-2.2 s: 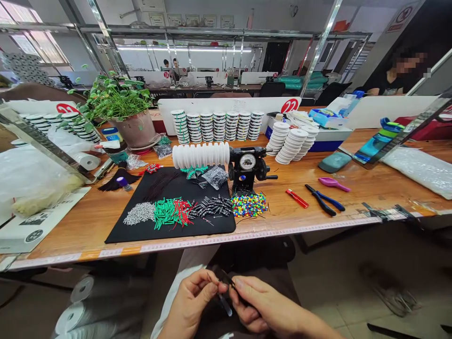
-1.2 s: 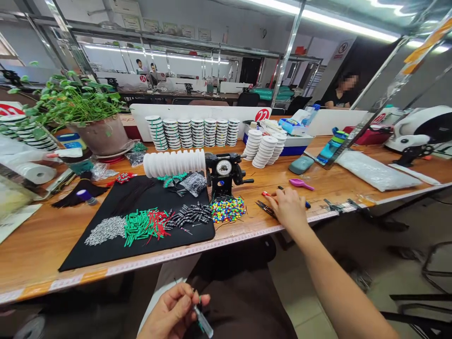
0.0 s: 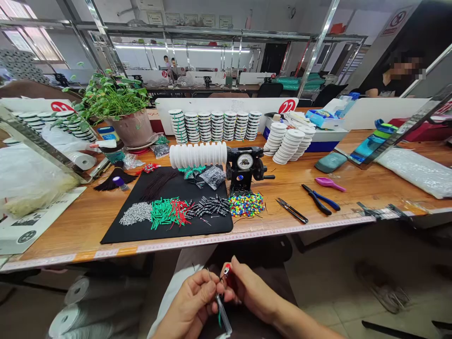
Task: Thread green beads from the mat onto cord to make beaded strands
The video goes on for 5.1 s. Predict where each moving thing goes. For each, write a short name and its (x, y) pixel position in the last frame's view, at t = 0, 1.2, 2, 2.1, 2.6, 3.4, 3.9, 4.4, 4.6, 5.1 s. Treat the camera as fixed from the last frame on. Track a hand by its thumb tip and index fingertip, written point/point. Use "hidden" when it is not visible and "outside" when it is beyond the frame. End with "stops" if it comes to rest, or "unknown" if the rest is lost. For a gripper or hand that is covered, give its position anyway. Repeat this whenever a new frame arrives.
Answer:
red lighter: (227, 274) (228, 279) (299, 194) stops
needle tool with translucent handle: (223, 315) (224, 316) (217, 301) (215, 299) (216, 288) (181, 216) (170, 192) stops
cord strand with green beads: (219, 282) (220, 281) (215, 280) (215, 278) (222, 277) (230, 249) (221, 265) (223, 265) (223, 267) (218, 271)
left hand: (219, 284)/(219, 286) (220, 283)/(220, 287) (213, 278)/(212, 282) (214, 278)/(213, 283) (216, 271)/(218, 286) (180, 192)/(181, 192) (215, 265)/(211, 272) (217, 270)/(212, 282) (216, 269)/(212, 282) (218, 285)/(216, 254)
right hand: (232, 255)/(223, 288) (226, 265)/(226, 285) (291, 193)/(292, 195) (295, 188)/(297, 192) (218, 288)/(213, 286) (235, 252)/(235, 252) (232, 262)/(226, 264) (234, 261)/(228, 265) (234, 262)/(229, 265) (228, 268)/(224, 272)

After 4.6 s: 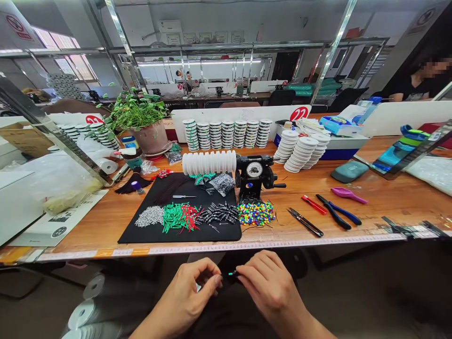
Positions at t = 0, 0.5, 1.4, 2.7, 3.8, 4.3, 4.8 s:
cord strand with green beads: (231, 274) (226, 278) (225, 286) (234, 289) (234, 289) (240, 291) (244, 296)
left hand: (224, 276)/(220, 288) (226, 292)/(225, 261) (232, 289)/(231, 290) (220, 288)/(224, 292) (223, 284)/(226, 291) (226, 286)/(229, 295) (224, 290)/(230, 297)
right hand: (243, 270)/(237, 273) (236, 275)/(232, 280) (238, 284)/(235, 292) (236, 287)/(234, 297) (246, 292)/(241, 298) (244, 295)/(239, 300) (243, 298)/(238, 298)

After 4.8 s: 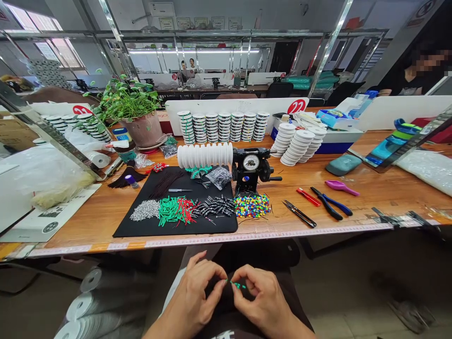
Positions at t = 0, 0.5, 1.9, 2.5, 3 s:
cord strand with green beads: (239, 285) (234, 280) (230, 273) (233, 279) (229, 276)
left hand: (220, 280)/(225, 286) (227, 280)/(231, 284) (219, 270)/(226, 276) (220, 272)/(228, 277) (215, 275)/(215, 272)
right hand: (238, 287)/(233, 288) (240, 284)/(233, 288) (242, 279)/(238, 290) (238, 284)/(230, 273) (228, 275)/(220, 290)

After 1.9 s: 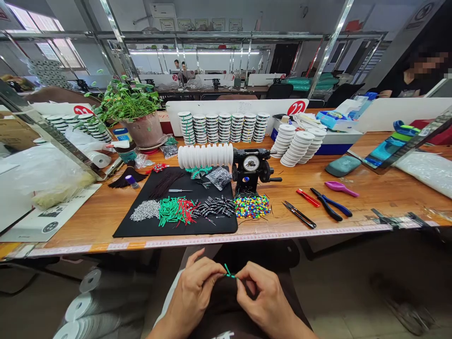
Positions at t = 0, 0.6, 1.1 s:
left hand: (219, 270)/(226, 277) (219, 273)/(228, 278) (214, 276)/(215, 273)
right hand: (242, 280)/(238, 291) (237, 284)/(230, 273) (228, 275)/(220, 290)

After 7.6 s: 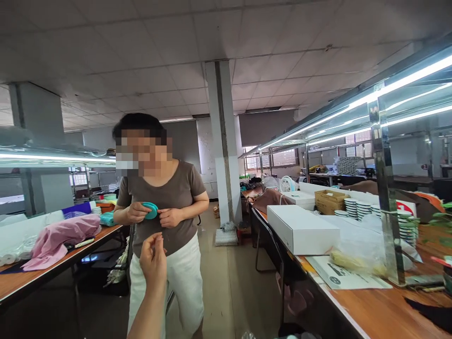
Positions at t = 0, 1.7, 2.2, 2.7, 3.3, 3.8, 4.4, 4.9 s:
small dark beaded piece with metal tip: hidden (199, 304) outside hidden hidden outside outside outside
left hand: (160, 237)/(160, 236) (194, 299)/(197, 301) outside outside outside outside outside outside

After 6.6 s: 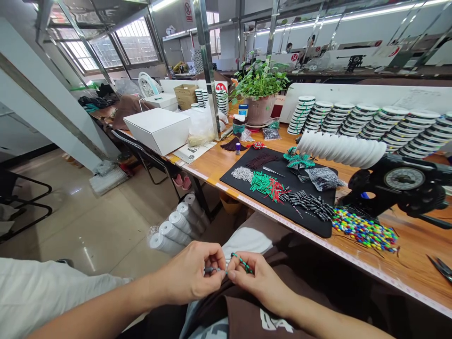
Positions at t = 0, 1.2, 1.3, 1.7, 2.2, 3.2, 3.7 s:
right hand: (224, 273)/(233, 280) (230, 275)/(230, 276) (230, 273)/(230, 274) (229, 275)/(228, 270) (229, 269)/(232, 276) (233, 272)/(231, 274) (232, 276)/(231, 271)

